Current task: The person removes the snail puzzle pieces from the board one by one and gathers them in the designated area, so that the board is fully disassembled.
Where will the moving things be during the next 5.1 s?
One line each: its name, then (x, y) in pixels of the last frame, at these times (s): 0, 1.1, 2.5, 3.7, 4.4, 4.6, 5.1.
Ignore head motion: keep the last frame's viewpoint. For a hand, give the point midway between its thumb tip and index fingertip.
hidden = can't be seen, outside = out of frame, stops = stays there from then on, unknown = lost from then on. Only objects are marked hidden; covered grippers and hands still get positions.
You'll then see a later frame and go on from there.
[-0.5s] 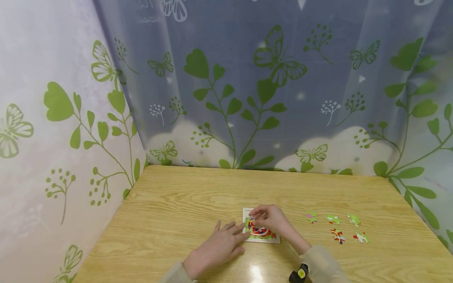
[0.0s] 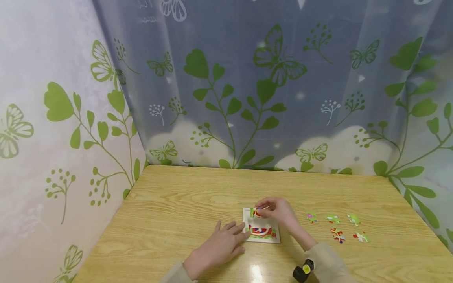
red puzzle piece with green edge: (256, 212) (279, 212) (313, 227) (315, 229) stops
right hand: (255, 206) (276, 205) (308, 222) (309, 224) (304, 210) (299, 209) (283, 211)

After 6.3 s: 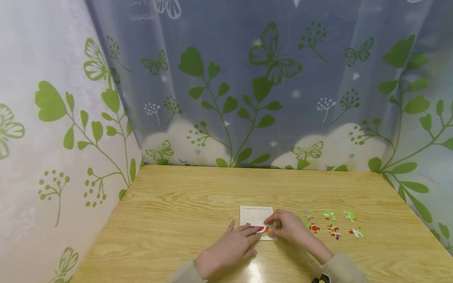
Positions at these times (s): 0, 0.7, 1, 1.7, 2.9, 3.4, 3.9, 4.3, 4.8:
red and green corner puzzle piece: (268, 231) (267, 229) (267, 229) (272, 218) (297, 217) (312, 215) (329, 215) (340, 220) (351, 230)
right hand: (265, 224) (265, 224) (264, 222) (268, 210) (292, 207) (307, 203) (322, 205) (332, 210) (343, 219)

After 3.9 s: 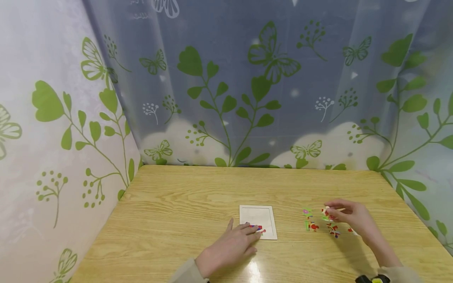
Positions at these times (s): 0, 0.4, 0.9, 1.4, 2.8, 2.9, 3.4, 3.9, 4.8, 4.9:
red and green corner puzzle piece: (328, 214) (339, 218) (349, 228) (360, 237) (365, 247) stops
right hand: (321, 204) (330, 208) (342, 217) (352, 224) (356, 223) (355, 221) (343, 215) (318, 208) (282, 203) (279, 203)

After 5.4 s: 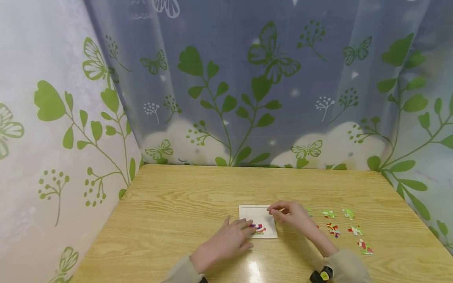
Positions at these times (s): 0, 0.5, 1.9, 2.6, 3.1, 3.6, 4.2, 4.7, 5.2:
striped snail shell puzzle piece: (258, 229) (258, 229) (257, 229) (257, 228) (260, 213) (266, 207) (276, 205) (288, 203) (300, 202)
right hand: (267, 207) (261, 217) (259, 225) (258, 222) (260, 207) (265, 200) (274, 198) (286, 195) (297, 195)

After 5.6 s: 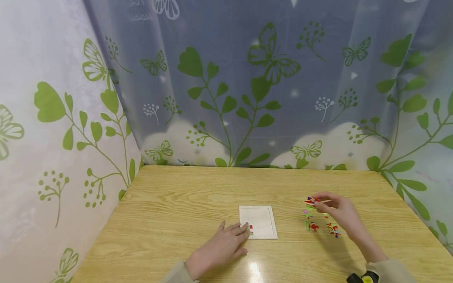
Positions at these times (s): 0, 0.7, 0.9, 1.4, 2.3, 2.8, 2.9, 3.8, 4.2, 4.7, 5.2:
striped snail shell puzzle piece: (311, 202) (326, 211) (327, 212) (331, 218) (336, 229) (336, 238) (337, 240) (339, 245) stops
right hand: (308, 196) (322, 204) (323, 206) (326, 212) (331, 222) (333, 232) (334, 234) (334, 235) (332, 224) (326, 217) (314, 212)

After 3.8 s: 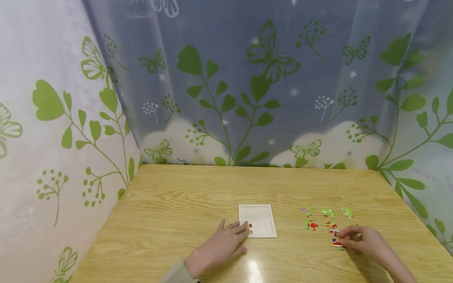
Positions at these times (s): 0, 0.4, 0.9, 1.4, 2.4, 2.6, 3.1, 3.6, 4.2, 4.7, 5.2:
right hand: (333, 233) (331, 223) (325, 216) (313, 210) (284, 207) (278, 206) unknown

